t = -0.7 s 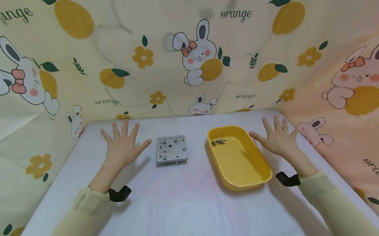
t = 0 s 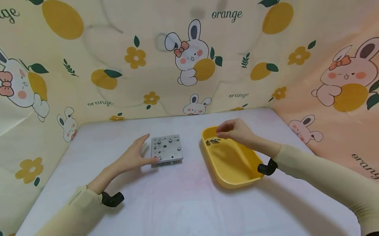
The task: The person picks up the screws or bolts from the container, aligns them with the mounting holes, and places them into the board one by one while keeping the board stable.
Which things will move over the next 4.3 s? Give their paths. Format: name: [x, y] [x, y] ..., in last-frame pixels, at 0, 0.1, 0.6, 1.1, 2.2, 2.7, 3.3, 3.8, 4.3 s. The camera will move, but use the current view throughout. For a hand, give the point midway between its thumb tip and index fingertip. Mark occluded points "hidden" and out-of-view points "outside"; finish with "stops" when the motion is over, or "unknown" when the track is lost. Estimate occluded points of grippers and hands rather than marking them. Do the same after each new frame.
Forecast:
large silver bolt: hidden hidden hidden hidden hidden hidden [194, 130] [169, 140] hidden
right hand: [221, 134] [219, 137] [215, 142] [212, 143] [211, 150] [211, 147] [196, 127] [172, 135] [166, 143]

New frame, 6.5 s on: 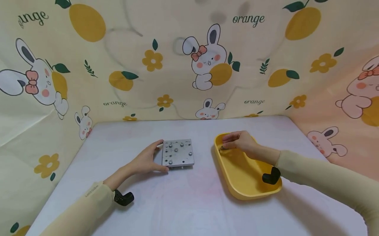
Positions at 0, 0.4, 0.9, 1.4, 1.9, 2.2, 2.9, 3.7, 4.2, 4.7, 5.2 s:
small silver screw: hidden hidden hidden hidden [222, 141] [218, 131] [177, 143] hidden hidden hidden [170, 156]
right hand: [227, 143] [223, 150] [222, 153] [223, 154] [225, 142] [220, 130] [181, 143] [172, 152] [172, 152] [172, 153] [180, 144]

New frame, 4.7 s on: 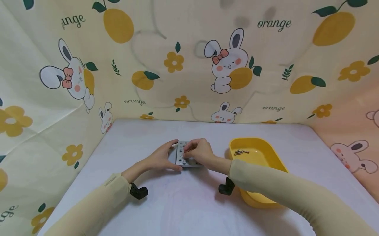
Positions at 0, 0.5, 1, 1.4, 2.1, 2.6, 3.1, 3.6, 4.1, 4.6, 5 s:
small silver screw: hidden hidden hidden hidden hidden hidden [239, 145] [235, 138] [203, 151] [197, 160] [197, 161]
right hand: [187, 153] [196, 145] [239, 131] [244, 145] [238, 155] [239, 154] [243, 143] [237, 133] [207, 148] [202, 155] [200, 156]

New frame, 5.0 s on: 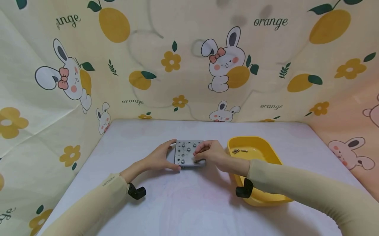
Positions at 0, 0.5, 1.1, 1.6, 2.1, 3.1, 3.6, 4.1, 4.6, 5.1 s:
small silver screw: hidden hidden hidden hidden [236, 152] [233, 134] [186, 150] [179, 158] stops
right hand: [198, 155] [200, 156] [237, 136] [242, 150] [239, 152] [237, 131] [190, 147] [183, 154] [181, 156] [195, 140]

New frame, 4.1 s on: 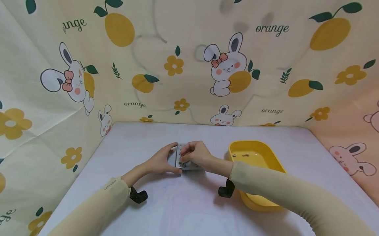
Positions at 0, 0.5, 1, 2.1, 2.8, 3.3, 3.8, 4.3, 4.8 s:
small silver screw: hidden hidden hidden hidden [234, 157] [235, 156] [238, 152] [234, 135] [194, 145]
right hand: [184, 157] [183, 159] [197, 143] [238, 154] [237, 156] [237, 156] [242, 150] [238, 133] [199, 143]

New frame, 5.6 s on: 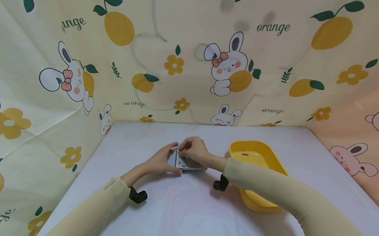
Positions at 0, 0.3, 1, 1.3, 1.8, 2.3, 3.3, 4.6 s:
thin silver screw: [245, 155] [245, 155] [245, 155] [245, 155] [245, 155] [243, 155] [242, 154] [191, 142]
right hand: [183, 152] [184, 151] [199, 136] [236, 129] [248, 148] [248, 155] [247, 151] [194, 141]

